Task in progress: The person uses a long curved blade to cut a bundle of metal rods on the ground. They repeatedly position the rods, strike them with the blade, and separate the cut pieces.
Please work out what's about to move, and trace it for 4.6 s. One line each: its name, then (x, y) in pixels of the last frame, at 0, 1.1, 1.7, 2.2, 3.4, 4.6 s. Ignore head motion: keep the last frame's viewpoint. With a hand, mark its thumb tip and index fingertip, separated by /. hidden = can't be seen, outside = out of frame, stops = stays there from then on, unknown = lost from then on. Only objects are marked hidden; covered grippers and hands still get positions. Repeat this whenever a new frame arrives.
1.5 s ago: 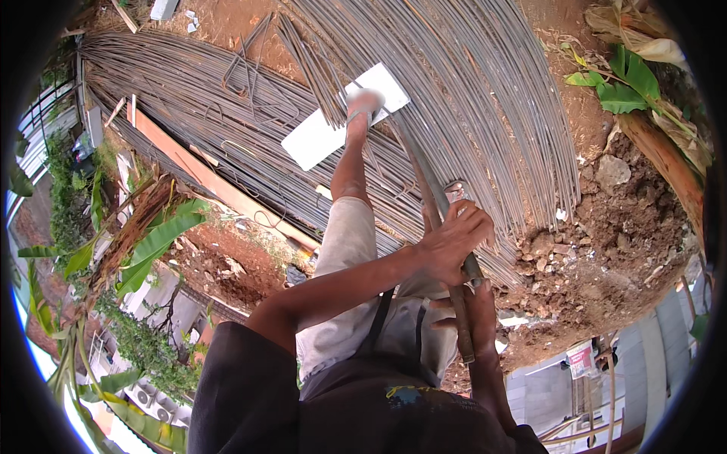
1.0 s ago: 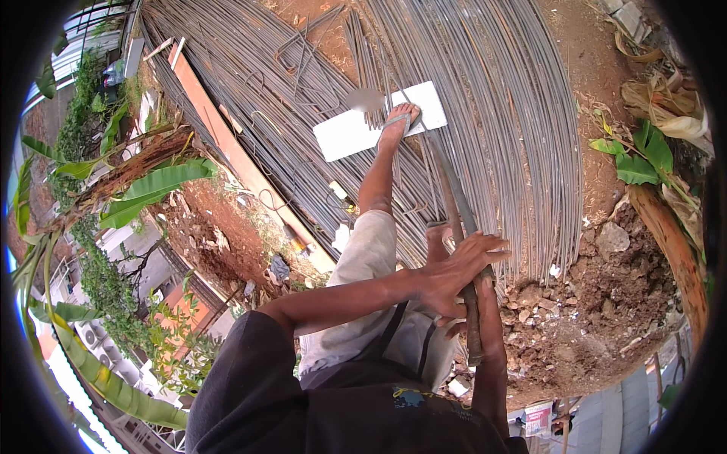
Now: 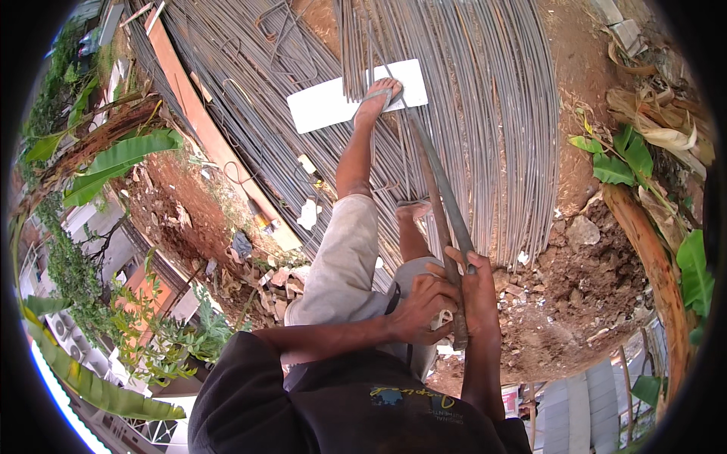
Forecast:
dark grey steel bending bar: (445, 191) (411, 183) (431, 170) (469, 171) (455, 149) (462, 212)
rusty brown steel bending bar: (444, 236) (385, 294) (350, 50) (403, 181) (325, 293) (461, 264)
left hand: (449, 326)/(458, 316) (423, 267)/(400, 261) outside (395, 183)/(371, 199) (344, 408)/(277, 373) (488, 281)/(469, 268)
right hand: (473, 254)/(447, 251) (420, 169)/(409, 183) (451, 170)/(444, 196) (502, 208)/(491, 222) (500, 168)/(492, 183) (493, 247)/(486, 251)

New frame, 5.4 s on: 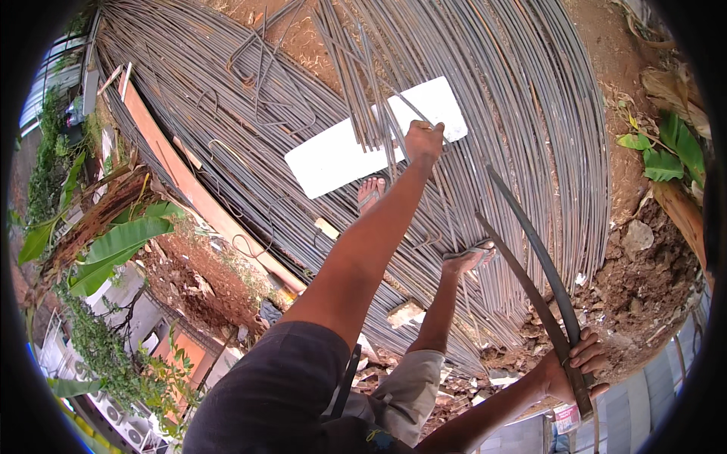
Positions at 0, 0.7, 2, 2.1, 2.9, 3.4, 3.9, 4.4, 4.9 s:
bent rebar piece: (437, 134) (463, 129) hidden hidden hidden hidden hidden hidden hidden
small bunch of short rebar rods: (381, 108) (381, 108) (381, 108) (381, 108) (397, 136) (396, 130) (395, 124) (399, 131) (402, 137)
left hand: (449, 126)/(432, 130) (449, 110)/(444, 109) (407, 190)/(376, 180) (412, 185)/(381, 182) (408, 156)/(400, 159) (405, 155)/(394, 146) (412, 148)/(391, 134) (435, 142)/(418, 134) (467, 162)/(452, 155)
right hand: (605, 384)/(584, 375) (604, 393)/(585, 379) (615, 384)/(596, 371) stops

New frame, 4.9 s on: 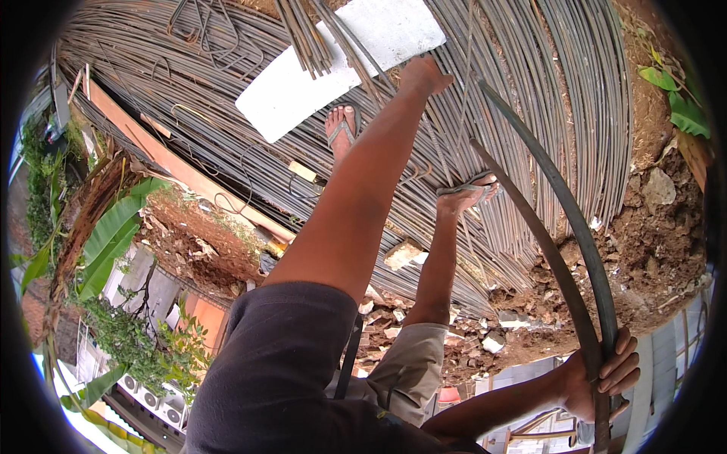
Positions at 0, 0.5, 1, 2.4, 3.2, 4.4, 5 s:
dark grey steel bending bar: (571, 210) (571, 205) (568, 198) (567, 203) (565, 202) (581, 267) (595, 266)
rusty brown steel bending bar: (566, 278) (562, 269) (560, 264) (559, 264) (558, 267) (569, 328) (590, 334)
small bunch of short rebar rods: (358, 54) (349, 55) (361, 49) (302, 36) hidden hidden hidden
straight rebar rod: (467, 74) (467, 74) (467, 74) (446, 72) (417, 76) stops
left hand: (447, 75)/(428, 69) (371, 65)/(337, 72) (377, 48)/(376, 55) (451, 84)/(438, 73) (427, 75)/(418, 70) (557, 244)/(589, 237) (589, 244)/(583, 243)
right hand: (626, 412)/(610, 396) (630, 403)/(613, 389) (630, 400)/(613, 388) (632, 402)/(613, 395) (626, 398)/(608, 389) (613, 406)/(587, 391) (598, 379)/(621, 311)

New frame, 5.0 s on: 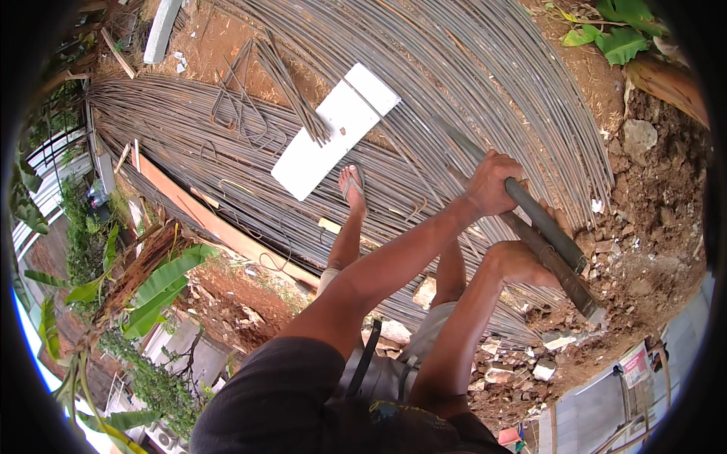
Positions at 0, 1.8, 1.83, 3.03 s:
dark grey steel bending bar: (517, 193) (354, 138) (353, 137) (405, 224)
rusty brown steel bending bar: (536, 244) (555, 268) (555, 267) (477, 286)
left hand: (521, 187)/(510, 186) (405, 129)/(396, 145) (406, 130)/(396, 145) (434, 226)/(428, 224)
right hand: (574, 286)/(564, 217) (586, 255)/(557, 263) (587, 254)/(558, 263) (482, 353)/(488, 316)

